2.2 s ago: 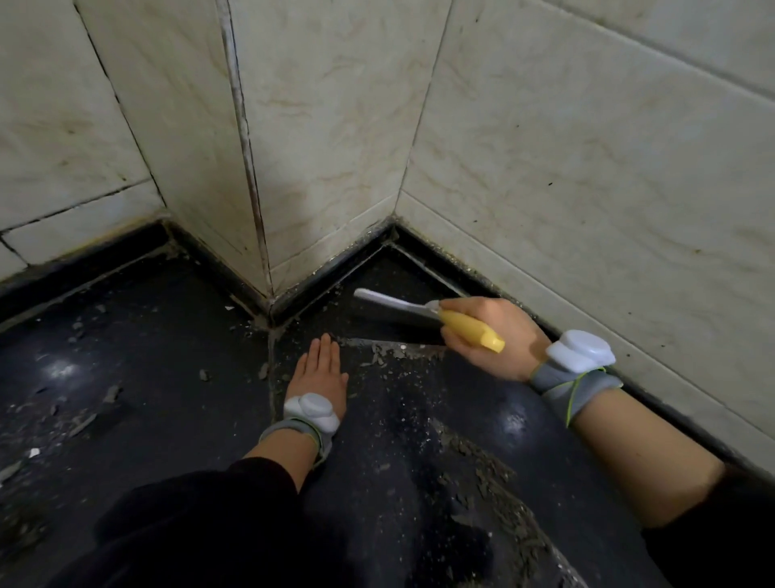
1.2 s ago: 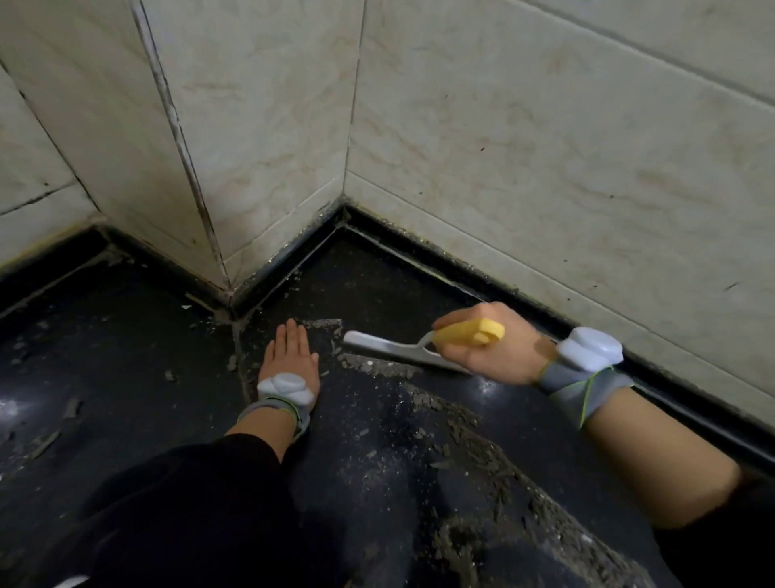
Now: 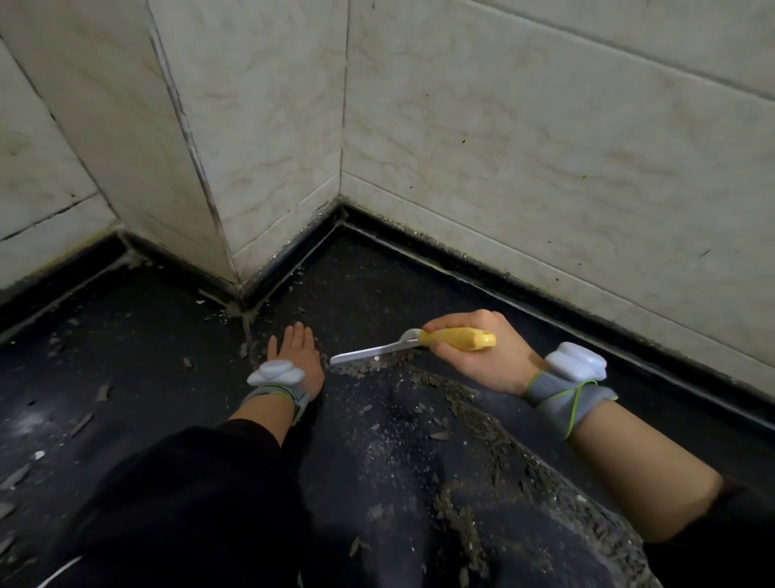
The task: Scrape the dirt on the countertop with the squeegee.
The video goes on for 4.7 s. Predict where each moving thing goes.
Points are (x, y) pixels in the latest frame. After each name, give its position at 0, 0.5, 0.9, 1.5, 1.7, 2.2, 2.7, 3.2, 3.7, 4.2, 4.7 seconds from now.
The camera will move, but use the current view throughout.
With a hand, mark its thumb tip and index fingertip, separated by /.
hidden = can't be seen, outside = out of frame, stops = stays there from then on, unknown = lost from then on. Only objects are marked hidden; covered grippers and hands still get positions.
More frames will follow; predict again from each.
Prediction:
squeegee with yellow handle: (426, 338) (365, 387) outside outside outside outside outside outside (68, 557) outside outside
left hand: (310, 346)/(301, 322) (218, 470)/(232, 472) outside outside outside outside outside outside outside outside outside
right hand: (431, 338)/(419, 332) (385, 379)/(374, 370) outside outside outside outside outside outside (58, 508)/(59, 503) outside outside

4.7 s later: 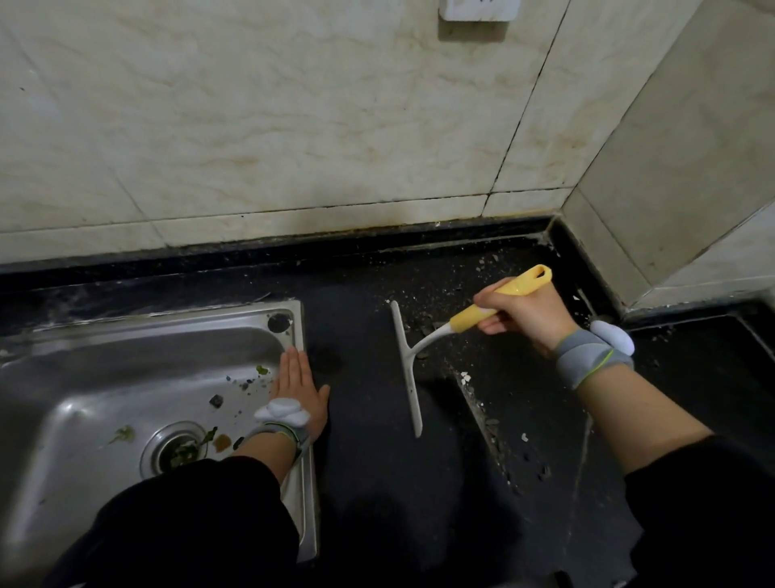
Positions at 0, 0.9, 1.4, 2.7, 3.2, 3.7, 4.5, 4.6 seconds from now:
squeegee with yellow handle: (455, 324) (423, 285) (399, 258) (440, 265) (490, 271) (479, 308) (443, 351) (483, 354)
left hand: (323, 378)/(295, 347) (336, 349)/(294, 318) (332, 339)/(297, 310) (334, 339)/(300, 312) (335, 339)/(301, 312) (336, 338)/(302, 310) (330, 371)/(308, 339) (336, 380)/(314, 345)
right hand: (474, 301)/(475, 302) (442, 259)/(446, 260) (416, 234)/(422, 238) (466, 250)/(469, 254) (526, 262)/(537, 277) (508, 301)/(511, 307) (472, 339)/(475, 338) (513, 344)/(517, 344)

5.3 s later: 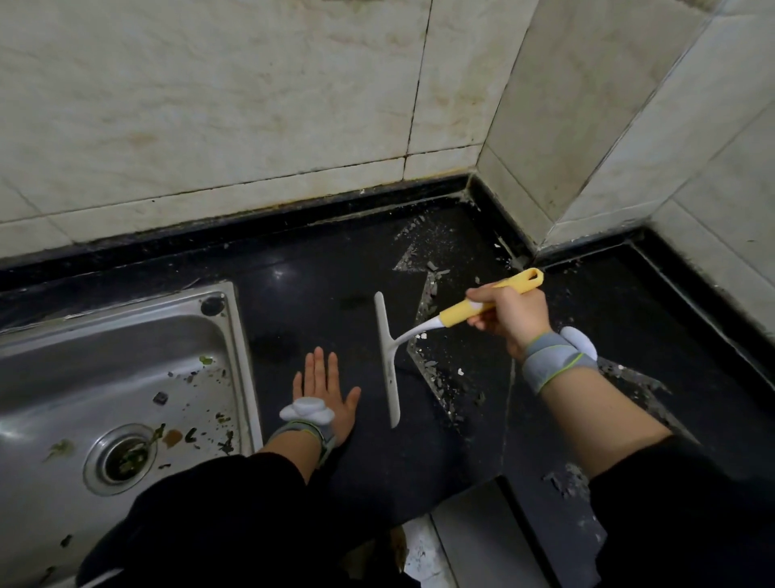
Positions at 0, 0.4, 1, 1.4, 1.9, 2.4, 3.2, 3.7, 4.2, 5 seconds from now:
squeegee with yellow handle: (444, 319) (512, 315) (535, 351) (513, 375) (593, 360) (513, 347) (477, 295) (511, 279) (462, 258) (421, 227)
left hand: (353, 382)/(326, 349) (353, 382)/(326, 349) (387, 401)/(347, 371) (387, 399)/(346, 370) (388, 400)/(347, 370) (388, 399)/(347, 369) (387, 378)/(350, 341) (383, 345)/(353, 311) (371, 319)/(350, 288) (377, 312)/(350, 288)
right hand: (468, 297)/(470, 297) (536, 291)/(538, 295) (561, 328)/(561, 328) (537, 344)/(538, 344) (623, 334)/(621, 335) (539, 321)/(539, 323) (500, 271)/(502, 277) (542, 259)/(540, 260) (484, 241)/(485, 242) (448, 219)/(448, 217)

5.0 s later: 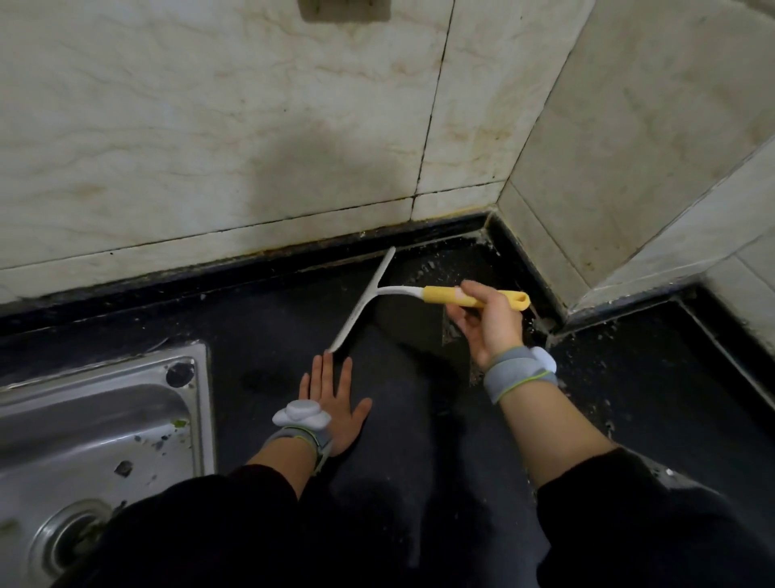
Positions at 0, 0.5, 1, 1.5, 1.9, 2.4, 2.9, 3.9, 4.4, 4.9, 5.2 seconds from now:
squeegee with yellow handle: (427, 295) (473, 277) (453, 257) (451, 243) (461, 249) (481, 263) (485, 276) (482, 321) (555, 385) (546, 357) (578, 397)
left hand: (371, 392)/(342, 353) (373, 390)/(343, 351) (389, 369)/(344, 333) (398, 360)/(349, 324) (399, 360)/(350, 324) (397, 362)/(350, 324) (396, 361)/(350, 323) (388, 386)/(353, 347) (398, 416)/(364, 373) (422, 438)/(384, 394) (423, 439)/(388, 393)
right hand: (461, 287)/(461, 285) (510, 275)/(513, 276) (469, 263)/(477, 274) (467, 244)/(468, 238) (480, 245)/(475, 242) (499, 260)/(494, 256) (500, 280)/(499, 275) (498, 330)/(498, 321) (593, 401)/(590, 386) (571, 367)/(573, 353) (620, 411)/(621, 400)

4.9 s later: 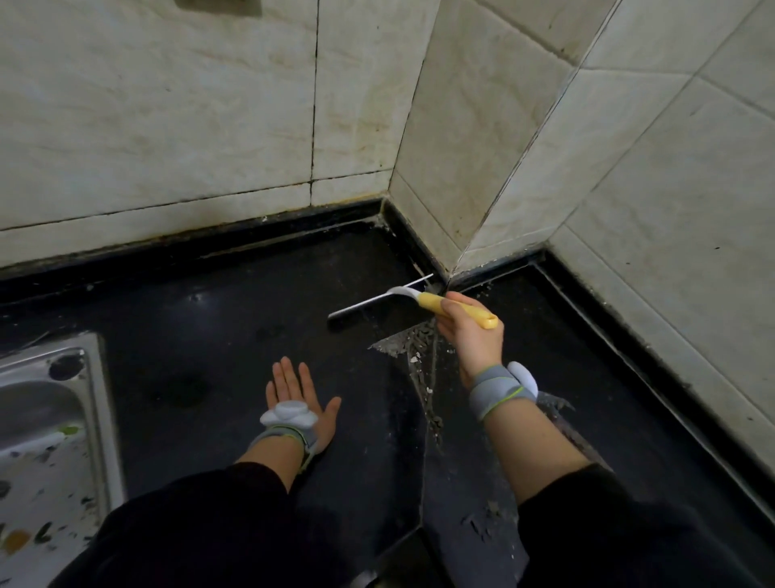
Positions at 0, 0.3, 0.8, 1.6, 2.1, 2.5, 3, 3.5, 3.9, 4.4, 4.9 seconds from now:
squeegee with yellow handle: (424, 299) (450, 328) (431, 319) (489, 347) (520, 371) (494, 381) (505, 420) (565, 370) (533, 308) (519, 295) (533, 298)
left hand: (334, 393)/(296, 360) (335, 393)/(300, 359) (335, 394)/(300, 361) (335, 393)/(299, 360) (336, 394)/(301, 362) (336, 395)/(302, 364) (395, 416)/(376, 376) (418, 400)/(398, 360) (429, 382)/(401, 343) (435, 376)/(406, 334) (435, 377)/(406, 335)
right hand: (442, 304)/(444, 293) (479, 333)/(479, 325) (452, 326)/(455, 313) (523, 348)/(522, 337) (547, 360)/(546, 356) (524, 375)/(523, 368) (539, 413)/(536, 403) (604, 370)/(604, 362) (563, 309)/(562, 308) (544, 292)/(550, 292) (559, 291)/(566, 290)

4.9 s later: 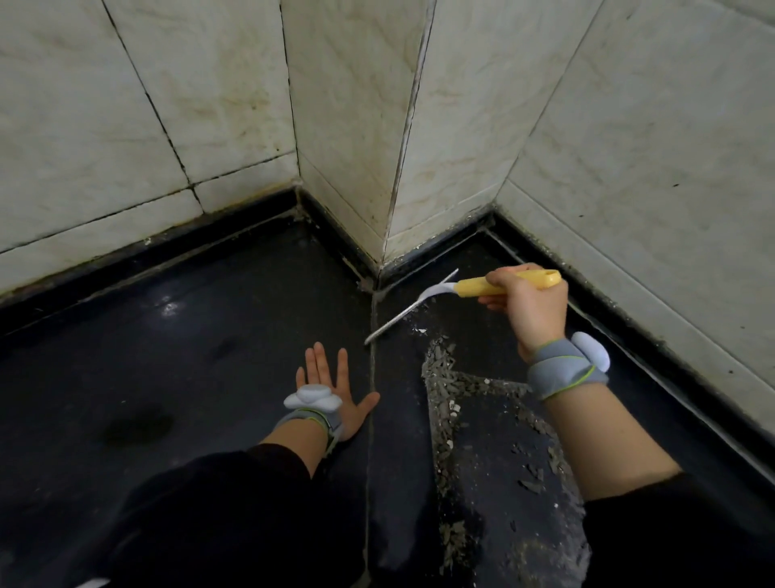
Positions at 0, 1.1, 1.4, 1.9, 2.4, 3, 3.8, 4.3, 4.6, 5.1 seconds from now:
squeegee with yellow handle: (461, 289) (509, 287) (550, 268) (520, 276) (520, 276) (502, 281) (474, 277) (479, 296) (514, 336) (494, 356)
left hand: (376, 390)/(339, 346) (377, 387)/(339, 344) (384, 368)/(343, 329) (385, 368)/(344, 329) (384, 368)/(343, 329) (384, 368)/(343, 329) (384, 368)/(343, 329) (385, 369)/(345, 329) (378, 382)/(347, 340) (369, 419)/(345, 377)
right hand: (491, 275)/(496, 274) (539, 285)/(542, 277) (568, 264)/(576, 265) (522, 285)/(528, 290) (523, 275)/(532, 283) (521, 287)/(525, 282) (496, 282)/(500, 274) (500, 299)/(503, 299) (537, 329)/(542, 330) (523, 361)/(524, 351)

